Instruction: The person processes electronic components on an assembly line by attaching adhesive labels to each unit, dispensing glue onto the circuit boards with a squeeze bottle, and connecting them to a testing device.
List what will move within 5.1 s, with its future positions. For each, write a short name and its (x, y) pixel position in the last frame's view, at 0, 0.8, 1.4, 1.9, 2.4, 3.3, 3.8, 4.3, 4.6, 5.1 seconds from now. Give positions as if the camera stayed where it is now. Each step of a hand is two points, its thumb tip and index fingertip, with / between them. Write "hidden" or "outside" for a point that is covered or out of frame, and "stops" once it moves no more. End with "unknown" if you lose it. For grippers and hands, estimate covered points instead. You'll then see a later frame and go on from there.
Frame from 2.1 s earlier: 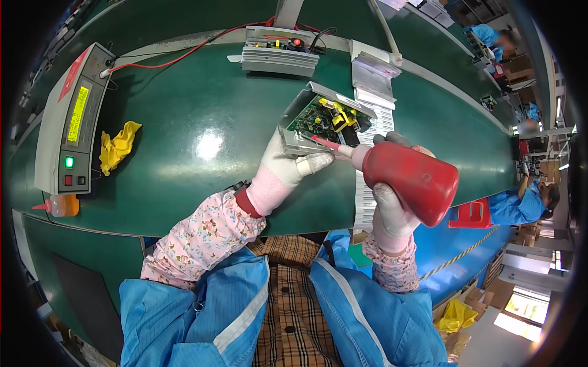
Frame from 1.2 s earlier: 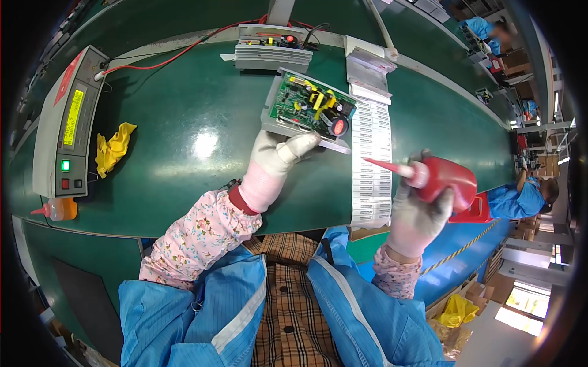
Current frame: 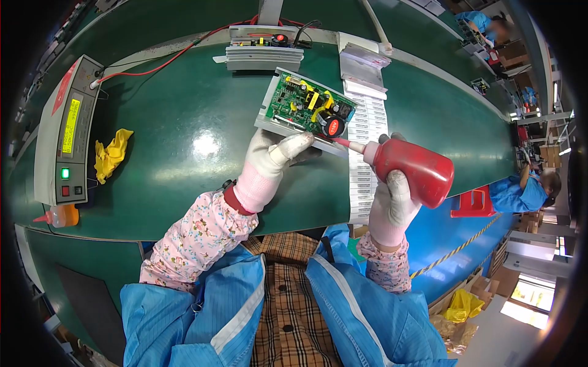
red squeeze glue bottle: (409, 169) (465, 182) (443, 186) (447, 170) (434, 149) (438, 133) (450, 174) (450, 180) stops
circuit board in aluminium housing: (307, 109) (297, 135) (299, 131) (293, 132) (290, 155) (297, 170) (300, 151) (294, 157) stops
circuit board in aluminium housing: (265, 50) (265, 50) (265, 50) (265, 50) (265, 50) (265, 50) (265, 50) (269, 48) (269, 44) (203, 8)
black test lead with clip: (301, 30) (301, 30) (301, 30) (301, 30) (301, 30) (301, 30) (301, 30) (301, 30) (302, 31) (327, 70)
left hand: (305, 139)/(305, 118) (298, 192)/(300, 117) (294, 191)/(305, 139) (281, 161)/(300, 128) (268, 119)/(319, 132) (282, 132)/(312, 140) (286, 123)/(277, 115) (271, 62)/(261, 32) (283, 60)/(281, 31) (219, 29)/(209, 8)
right hand: (392, 175)/(419, 148) (462, 190)/(452, 149) (412, 189)/(452, 158) (433, 165)/(455, 149) (426, 159)/(427, 123) (435, 135)/(432, 121) (444, 185)/(455, 176) (333, 64)/(334, 61) (295, 39)/(305, 44) (318, 79)/(322, 76)

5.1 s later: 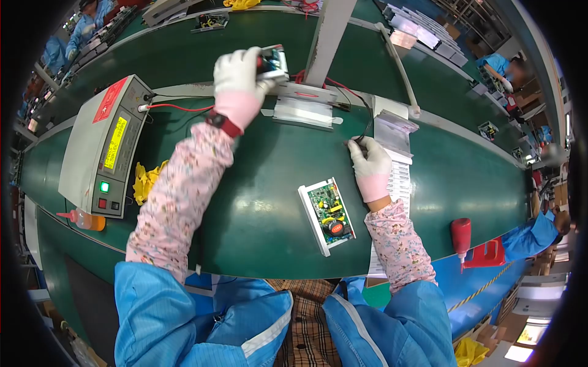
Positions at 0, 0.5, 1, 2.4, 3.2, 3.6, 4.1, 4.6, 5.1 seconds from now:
circuit board in aluminium housing: (327, 216) (327, 216) (315, 184) (315, 126) (309, 113) stops
circuit board in aluminium housing: (262, 66) (198, 76) stops
strip of white barcode labels: (400, 188) (400, 188) (400, 188) (400, 188) (400, 188) (400, 188) (400, 188) (395, 223) (396, 221)
black test lead with clip: (362, 136) (361, 143) (374, 155) (346, 104) stops
left hand: (271, 85)/(263, 62) (282, 116)/(290, 91) (313, 212)/(313, 199) (309, 142)/(310, 126) (105, 184)/(84, 179) (118, 180)/(97, 172) (345, 244)/(351, 221) (388, 269)/(395, 254) (386, 262)/(389, 253)
right hand: (355, 145)/(358, 142) (352, 145)/(353, 143) (357, 169)/(358, 171) (353, 173)/(356, 164) (351, 176)/(352, 165) (364, 187)/(367, 171) (410, 270)/(421, 259) (411, 269)/(414, 256) (415, 273)/(417, 268)

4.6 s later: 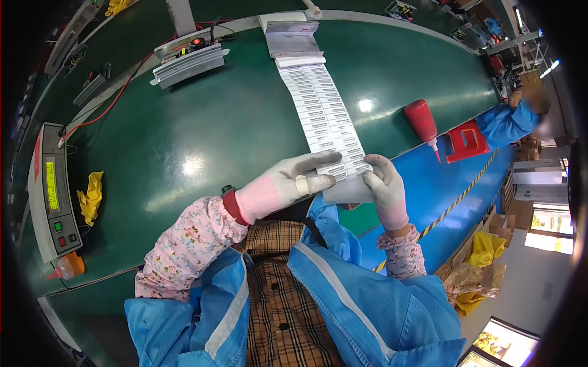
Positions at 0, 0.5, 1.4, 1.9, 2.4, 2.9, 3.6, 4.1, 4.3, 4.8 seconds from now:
strip of white barcode labels: (323, 124) (323, 121) (317, 121) (317, 121) (322, 127) (369, 47) (356, 59) (345, 121) (326, 129) (317, 127)
yellow cloth: (91, 197) (91, 197) (91, 197) (91, 197) (102, 171) (364, 165) (362, 108) (201, 165) (102, 183) (94, 180)
small barcode sticker: hidden hidden (328, 25) (399, 125) (388, 115) (388, 5) (388, 51) (385, 83) (372, 111) (370, 103)
left hand: (328, 178)/(335, 159) (326, 170)/(331, 160) (324, 171)/(323, 148) (280, 147)/(271, 121) (121, 171)/(106, 162) (342, 156)/(343, 148) (385, 135)/(383, 127) (205, 183)/(192, 154) (108, 189)/(92, 174) (102, 185)/(88, 180)
right hand: (369, 172)/(368, 156) (375, 175)/(375, 167) (330, 53)/(335, 34) (386, 159)/(396, 137) (369, 164)/(388, 131) (391, 28)/(389, 15) (390, 42)/(383, 26) (384, 124)/(387, 92) (360, 164)/(369, 128) (348, 186)/(364, 156)

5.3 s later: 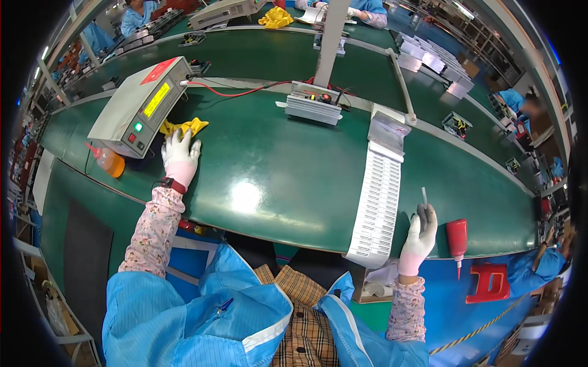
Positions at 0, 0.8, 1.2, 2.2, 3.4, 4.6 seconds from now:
circuit board in aluminium housing: (457, 125) (457, 125) (457, 125) (457, 125) (437, 111) (319, 168)
small barcode sticker: (424, 195) (414, 201) (413, 201) (407, 205) hidden (329, 162)
left hand: (197, 144)/(187, 130) (356, 187)/(357, 174) (355, 188)/(357, 180) (359, 196)/(363, 184) (360, 215)/(366, 200) (309, 151)/(313, 150)
right hand: (415, 221)/(428, 207) (416, 217)/(420, 209) (416, 216)/(420, 209) (413, 216)/(415, 211) (445, 113)/(446, 94) (341, 158)/(337, 164)

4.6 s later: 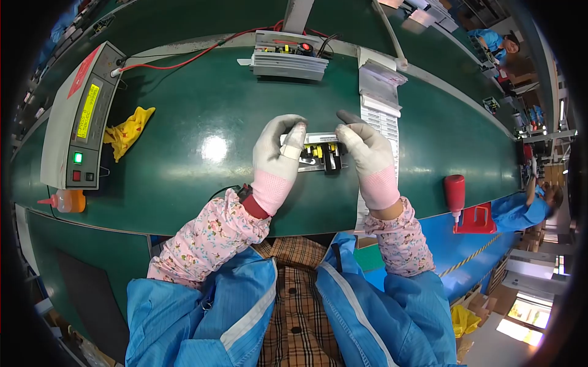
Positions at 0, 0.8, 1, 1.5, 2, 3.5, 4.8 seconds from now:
red squeeze glue bottle: (455, 194) (455, 194) (455, 194) (455, 194) (455, 194) (400, 175) (424, 189)
circuit board in aluminium housing: (317, 152) (315, 152) (315, 153) (315, 152) (339, 131) (325, 125) (326, 123)
small barcode sticker: (326, 138) (324, 137) (325, 137) (326, 139) hidden (350, 109) hidden
left hand: (300, 129)/(303, 125) (308, 135)/(305, 129) (310, 137)/(306, 129) (300, 130)/(296, 119) (314, 139)/(306, 117) (327, 165)/(325, 140) (323, 145)/(321, 127)
right hand: (342, 132)/(335, 138) (338, 131)/(335, 137) (344, 133)/(344, 134) (349, 162)/(349, 130) (356, 142)/(359, 120) (367, 189)/(413, 145) (408, 194)/(429, 164)

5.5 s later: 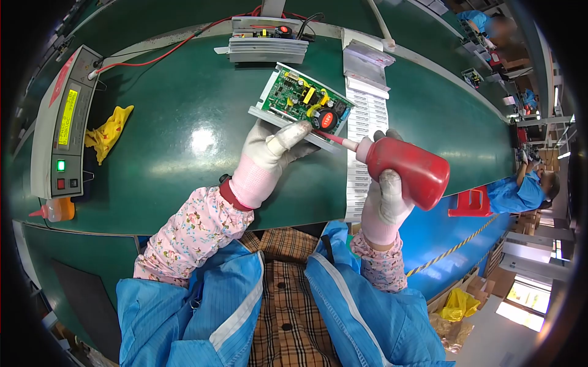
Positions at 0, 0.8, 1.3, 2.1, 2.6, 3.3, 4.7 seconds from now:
red squeeze glue bottle: (404, 168) (448, 186) (442, 189) (444, 150) (432, 141) (433, 132) (457, 185)
circuit board in aluminium housing: (268, 41) (268, 41) (268, 41) (268, 41) (268, 41) (268, 41) (285, 37)
circuit board in aluminium housing: (303, 105) (300, 133) (299, 129) (283, 149) (285, 150) (295, 164) (293, 148)
left hand: (301, 129)/(301, 111) (299, 188)/(306, 130) (287, 179)/(299, 125) (250, 108)/(307, 124) (265, 107)/(316, 127) (278, 130)/(312, 148) (279, 48)/(267, 32)
right hand: (383, 174)/(411, 144) (433, 194)/(457, 158) (410, 190)/(457, 161) (443, 158)/(439, 125) (420, 155)/(421, 117) (419, 144)/(424, 112) (299, 30)/(308, 36)

